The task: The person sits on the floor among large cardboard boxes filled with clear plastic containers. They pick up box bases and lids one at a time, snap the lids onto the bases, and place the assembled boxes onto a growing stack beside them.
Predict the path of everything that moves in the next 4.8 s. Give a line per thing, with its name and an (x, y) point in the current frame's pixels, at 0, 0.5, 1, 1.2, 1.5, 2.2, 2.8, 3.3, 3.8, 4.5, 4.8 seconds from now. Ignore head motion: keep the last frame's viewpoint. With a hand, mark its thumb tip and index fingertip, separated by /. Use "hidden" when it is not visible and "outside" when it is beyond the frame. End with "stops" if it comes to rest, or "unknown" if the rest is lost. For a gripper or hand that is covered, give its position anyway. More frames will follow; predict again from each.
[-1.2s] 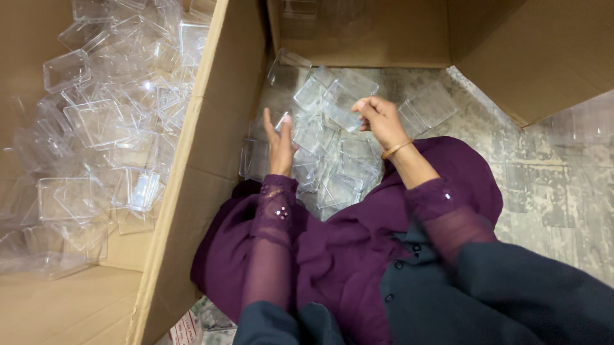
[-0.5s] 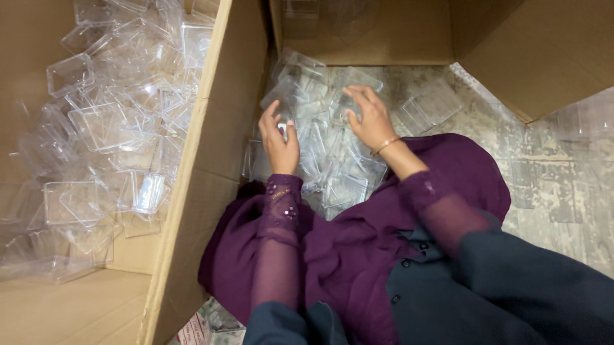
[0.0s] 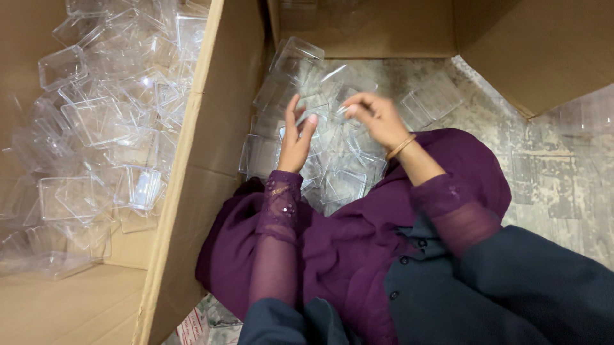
clear plastic box base: (315, 117) (306, 114) (317, 115) (312, 115) (312, 115) (339, 149) (340, 148) (340, 152) (342, 150) (451, 85) (450, 86)
clear plastic box lid: hidden hidden (372, 142) (372, 142) (369, 140) (369, 142) (361, 145) (354, 150) (354, 149) (448, 88) (447, 89)
left hand: (313, 119)/(295, 96) (288, 123)/(269, 101) (326, 126)/(290, 91) (302, 117)/(277, 91) (287, 113)/(289, 94) (309, 128)/(332, 119) (325, 132)/(341, 125) (329, 134)/(343, 126) (328, 133)/(342, 125) (311, 127)/(315, 122) (311, 127)/(316, 122)
right hand: (350, 108)/(345, 104) (353, 109)/(348, 101) (348, 125)/(340, 124) (376, 124)/(380, 111) (374, 139)/(385, 123) (375, 136)/(368, 114) (360, 177)/(366, 109) (354, 183)/(352, 117) (353, 177)/(358, 114) (427, 99)/(457, 60) (425, 99)/(457, 62)

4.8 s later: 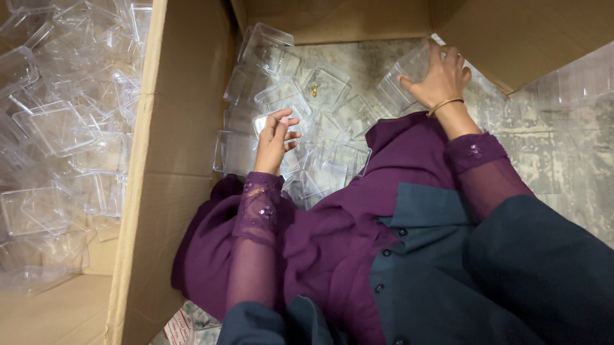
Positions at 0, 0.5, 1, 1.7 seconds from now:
clear plastic box base: (426, 66) (428, 67) (432, 61) (436, 46)
clear plastic box lid: (421, 70) (422, 71) (426, 67) (431, 62)
stack of assembled clear boxes: (406, 83) (407, 83) (411, 81) (418, 75)
left hand: (285, 119)/(290, 113) (285, 119)/(291, 112) (289, 119)/(293, 112) (261, 244)/(258, 240)
right hand: (402, 82)/(432, 40) (396, 100)/(418, 50) (404, 100)/(417, 52) (381, 92)/(380, 68)

